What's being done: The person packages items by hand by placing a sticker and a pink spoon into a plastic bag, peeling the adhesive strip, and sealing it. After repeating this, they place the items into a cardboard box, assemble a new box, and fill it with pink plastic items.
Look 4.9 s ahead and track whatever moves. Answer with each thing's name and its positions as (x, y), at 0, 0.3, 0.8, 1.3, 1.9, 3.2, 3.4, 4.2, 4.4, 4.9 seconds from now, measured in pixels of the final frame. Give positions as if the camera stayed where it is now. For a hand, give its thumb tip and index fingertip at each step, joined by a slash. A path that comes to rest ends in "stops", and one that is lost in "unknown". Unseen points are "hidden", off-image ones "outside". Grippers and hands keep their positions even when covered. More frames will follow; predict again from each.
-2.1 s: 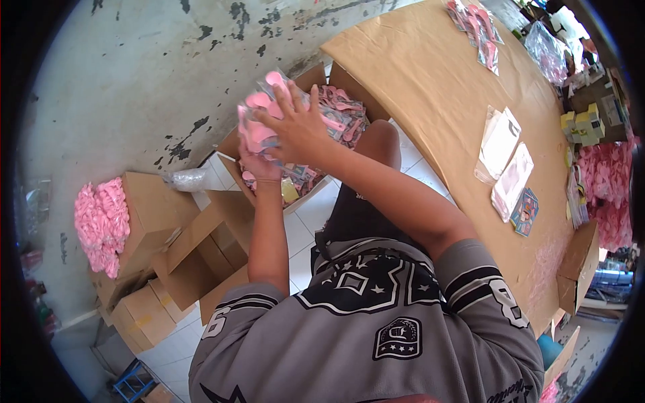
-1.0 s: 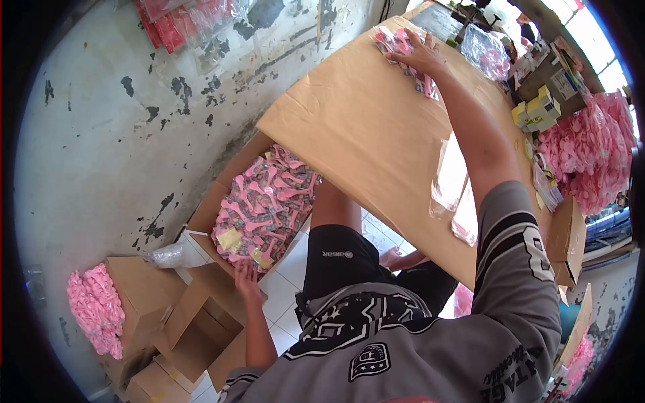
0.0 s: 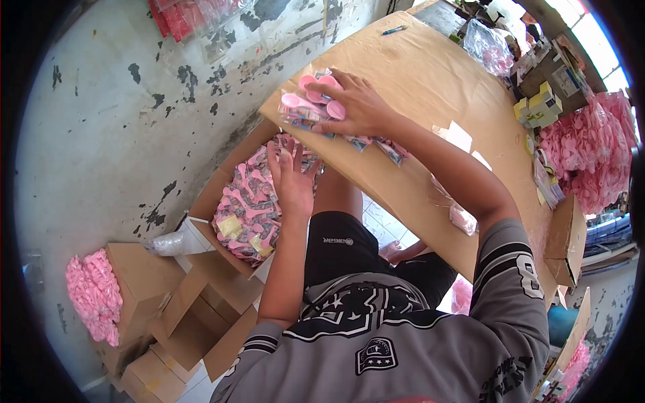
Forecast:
bunch of packaged pink spoons: (322, 106) (326, 114) (316, 114) (303, 120) (232, 200) hidden hidden hidden hidden hidden
cardboard box of packaged spoons: (254, 205) (254, 205) (254, 205) (254, 205) (254, 205) (268, 201) (265, 201) (273, 216) stops
left hand: (282, 155)/(273, 142) (289, 120)/(286, 110) (303, 114)/(287, 104) (299, 118)/(284, 107) (236, 181)/(244, 161) (240, 259)/(238, 263) (241, 264)/(242, 269) (232, 269)/(216, 273) (216, 243)/(199, 239) (225, 248)/(223, 251)
right hand: (319, 131)/(314, 86) (343, 120)/(350, 66) (415, 150)/(415, 132) (323, 135)/(314, 76) (253, 203)/(235, 146) (329, 219)/(325, 211) (331, 218)/(326, 211) (322, 222)/(319, 211) (303, 215)/(308, 199) (314, 219)/(316, 214)

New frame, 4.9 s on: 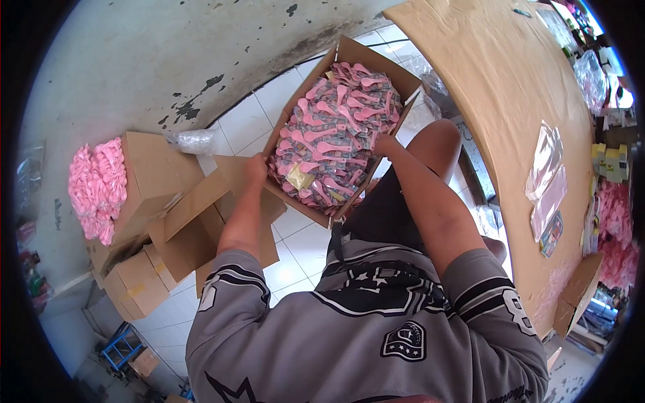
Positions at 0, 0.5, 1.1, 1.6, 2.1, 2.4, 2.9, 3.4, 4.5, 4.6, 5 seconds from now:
cardboard box of packaged spoons: (333, 134) (321, 137) (275, 166) (269, 174) (268, 175) (268, 174) (268, 175) (271, 175) (506, 291) stops
left hand: (263, 157)/(260, 160) (255, 183)/(252, 183) (250, 239)/(245, 243) (251, 246)/(248, 251) (252, 248)/(247, 247) (251, 247)/(246, 246) (254, 245)/(249, 242) (258, 243)/(253, 238) (271, 221)/(266, 213) (273, 217)/(268, 209) (278, 206)/(273, 197)
right hand: (376, 155)/(378, 151) (363, 157)/(366, 151) (357, 160)/(359, 155) (377, 163)/(374, 152) (424, 210)/(420, 200) (427, 207)/(424, 197) (435, 216)/(432, 208) (434, 217)/(435, 209) (436, 210)/(437, 205) stops

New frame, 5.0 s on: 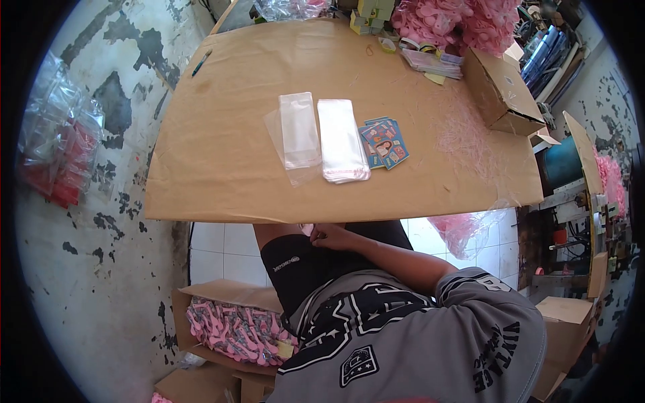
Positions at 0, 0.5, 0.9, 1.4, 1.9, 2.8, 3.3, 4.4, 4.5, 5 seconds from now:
empty cardboard box: (256, 389) (256, 389) (256, 389) (256, 389) (256, 389) (256, 389) (256, 389) outside stops
yellow paper slip: hidden hidden hidden hidden hidden hidden (219, 233) (284, 350) stops
left hand: (265, 342)/(256, 341) (260, 339)/(250, 336) (254, 340)/(243, 338) (237, 292)/(226, 282) (294, 227)/(290, 220) (307, 213)/(304, 205) (227, 237)/(224, 234) (289, 385)/(291, 392) (288, 387)/(290, 390) (292, 395)/(293, 398)
right hand: (313, 245)/(313, 240) (316, 243)/(315, 241) (324, 243)/(323, 242) (329, 244)/(328, 241) (330, 248)/(329, 245) (337, 254)/(336, 249) (331, 243)/(329, 242) (323, 248)/(322, 246) stops

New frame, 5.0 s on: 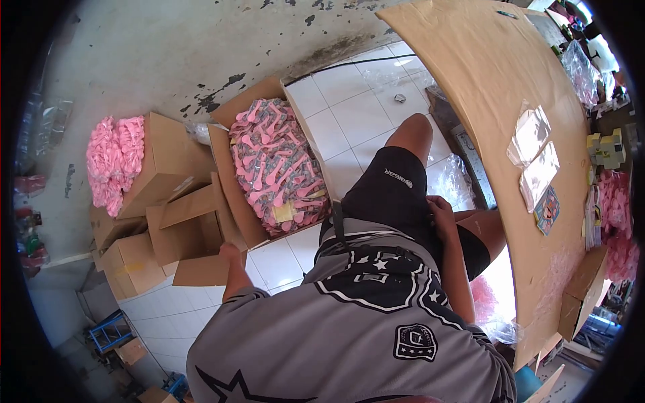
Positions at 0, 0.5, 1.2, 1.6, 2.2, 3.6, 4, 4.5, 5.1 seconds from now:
empty cardboard box: (193, 232) (181, 231) (175, 149) outside (464, 26) (473, 130) (336, 100) (322, 98) (279, 95)
left hand: (231, 243)/(227, 245) (134, 271)/(130, 269) unknown
right hand: (428, 201)/(425, 199) (400, 151)/(399, 146) (284, 118)/(267, 111) (345, 86)/(339, 63) (379, 54)/(354, 54) (373, 37)/(377, 18) (369, 24)/(364, 23) (379, 25)/(362, 31) (351, 122)/(390, 87)

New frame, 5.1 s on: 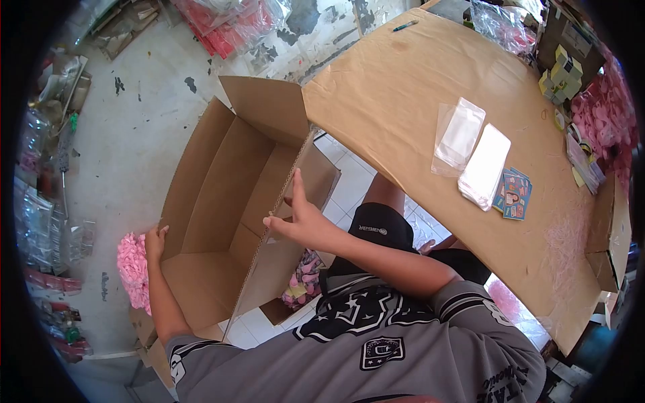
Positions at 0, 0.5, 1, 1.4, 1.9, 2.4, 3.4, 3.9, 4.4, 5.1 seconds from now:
empty cardboard box: (245, 201) (209, 188) (223, 161) (223, 158) (229, 154) (258, 144) (309, 164) (314, 177) (320, 180) (320, 183)
left hand: (165, 226)/(161, 223) (142, 214)/(142, 214) (149, 160)/(144, 165) (156, 137)/(149, 140) (172, 116)/(166, 111) (212, 81)/(208, 74) (276, 110)/(274, 109) (279, 148)/(276, 147) (287, 153)/(285, 153) (294, 167)/(283, 157)
right hand: (269, 218)/(302, 174) (253, 153)/(279, 117) (270, 147)/(287, 130) (279, 128)/(284, 125) (289, 112)/(296, 118) (357, 115)/(349, 118) (379, 154)/(374, 155) (355, 195)/(358, 190) (350, 210)/(357, 197) (340, 193)/(348, 195)

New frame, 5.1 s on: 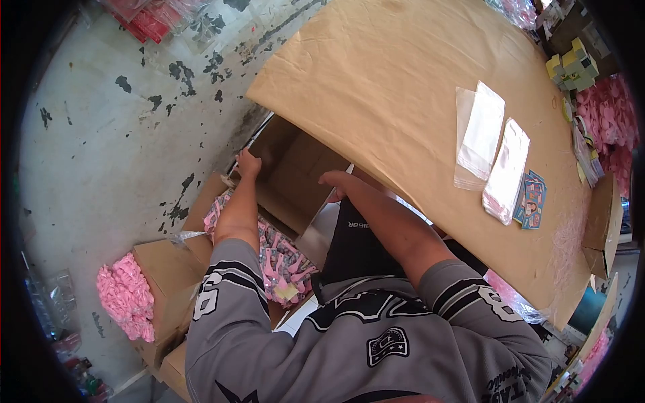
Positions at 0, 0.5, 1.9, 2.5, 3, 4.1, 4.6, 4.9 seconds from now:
empty cardboard box: (294, 176) (279, 169) (298, 187) stops
plastic bag of pink spoons: hidden hidden hidden hidden hidden (462, 55) (356, 71) (374, 59)
left hand: (259, 157)/(245, 146) (321, 195)/(314, 181) (338, 187)/(330, 172) (373, 210)/(352, 186) (367, 198)/(349, 178) (301, 189)/(301, 179) (237, 166)/(238, 147) (379, 75)/(370, 53)
right hand: (318, 182)/(326, 181) (328, 200)/(313, 185) unknown

